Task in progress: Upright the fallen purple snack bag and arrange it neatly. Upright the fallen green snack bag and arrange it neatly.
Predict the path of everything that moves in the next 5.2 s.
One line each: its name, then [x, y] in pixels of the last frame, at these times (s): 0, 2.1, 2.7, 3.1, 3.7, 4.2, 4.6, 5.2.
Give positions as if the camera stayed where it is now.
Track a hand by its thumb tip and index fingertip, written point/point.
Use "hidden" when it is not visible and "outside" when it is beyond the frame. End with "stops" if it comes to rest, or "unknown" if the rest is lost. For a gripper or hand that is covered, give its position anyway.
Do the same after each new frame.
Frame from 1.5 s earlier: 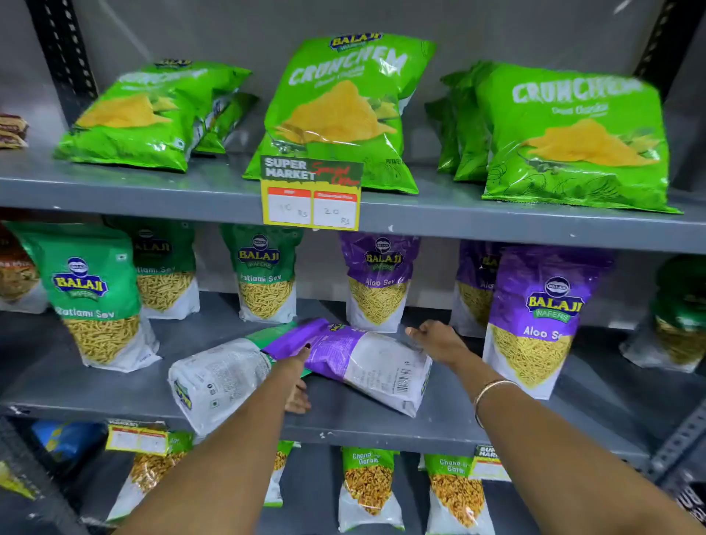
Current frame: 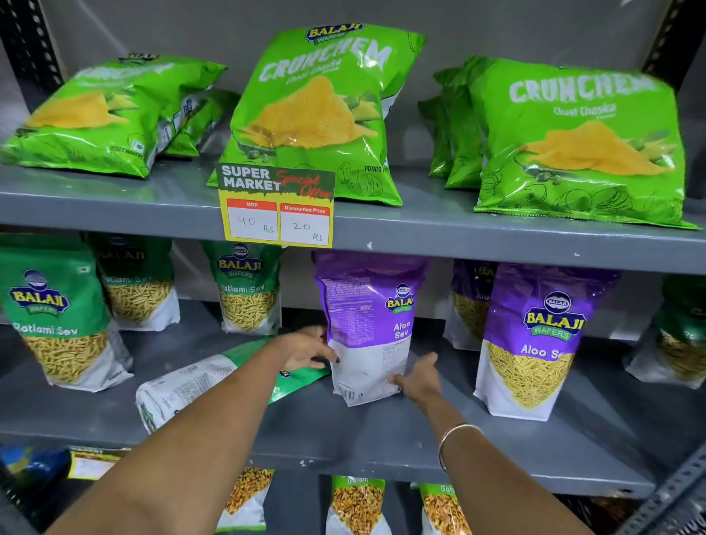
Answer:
green Ratlami Sev snack bag: [215, 381] [224, 396] [213, 318] [223, 317] [217, 320] [229, 326] [234, 323] [228, 318]
left hand: [334, 362]/[344, 341] [187, 375]/[187, 386] [180, 368]/[192, 341] [206, 367]/[203, 339] [185, 365]/[194, 369] [215, 358]/[212, 332] [209, 351]/[202, 329] [204, 361]/[196, 354]
right hand: [389, 382]/[409, 367] [284, 374]/[276, 379] [261, 284]/[256, 282] [262, 294]/[261, 293] [221, 360]/[230, 348] [208, 377]/[242, 337] [249, 366]/[266, 328] [237, 361]/[256, 342]

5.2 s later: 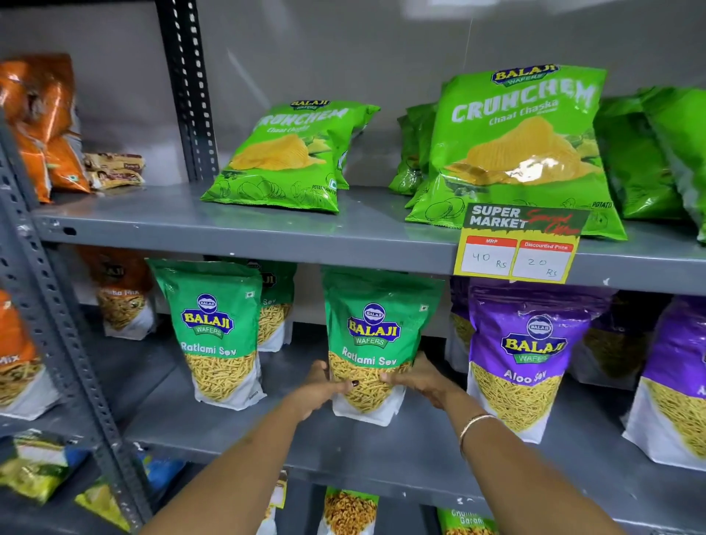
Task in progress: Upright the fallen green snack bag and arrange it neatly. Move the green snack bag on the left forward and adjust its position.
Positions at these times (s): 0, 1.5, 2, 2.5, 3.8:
green Ratlami Sev snack bag: [373, 344] [361, 343] [361, 343] [374, 343] [367, 375]
green Ratlami Sev snack bag: [213, 333] [200, 360] [194, 365] stops
left hand: [348, 387]/[333, 378] [180, 419]/[178, 394] [217, 457]/[195, 473] [348, 396]/[335, 375] [335, 443]/[323, 419]
right hand: [384, 389]/[390, 369] [198, 415]/[243, 385] [298, 421]/[319, 424] [378, 395]/[382, 370] [372, 442]/[391, 404]

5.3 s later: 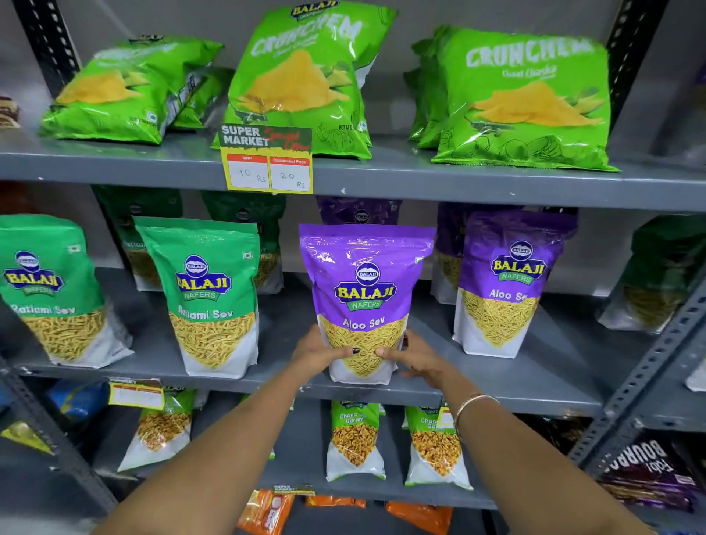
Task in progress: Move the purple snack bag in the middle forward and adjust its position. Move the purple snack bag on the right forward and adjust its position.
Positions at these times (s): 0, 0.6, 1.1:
purple Aloo Sev snack bag: [364, 303] [362, 304] [345, 307]
purple Aloo Sev snack bag: [507, 283] [507, 283] [493, 287]
left hand: [355, 351]/[333, 331] [383, 348]/[353, 307] [486, 326]/[458, 308]
right hand: [375, 349]/[387, 334] [447, 331]/[473, 326] [508, 339]/[513, 323]

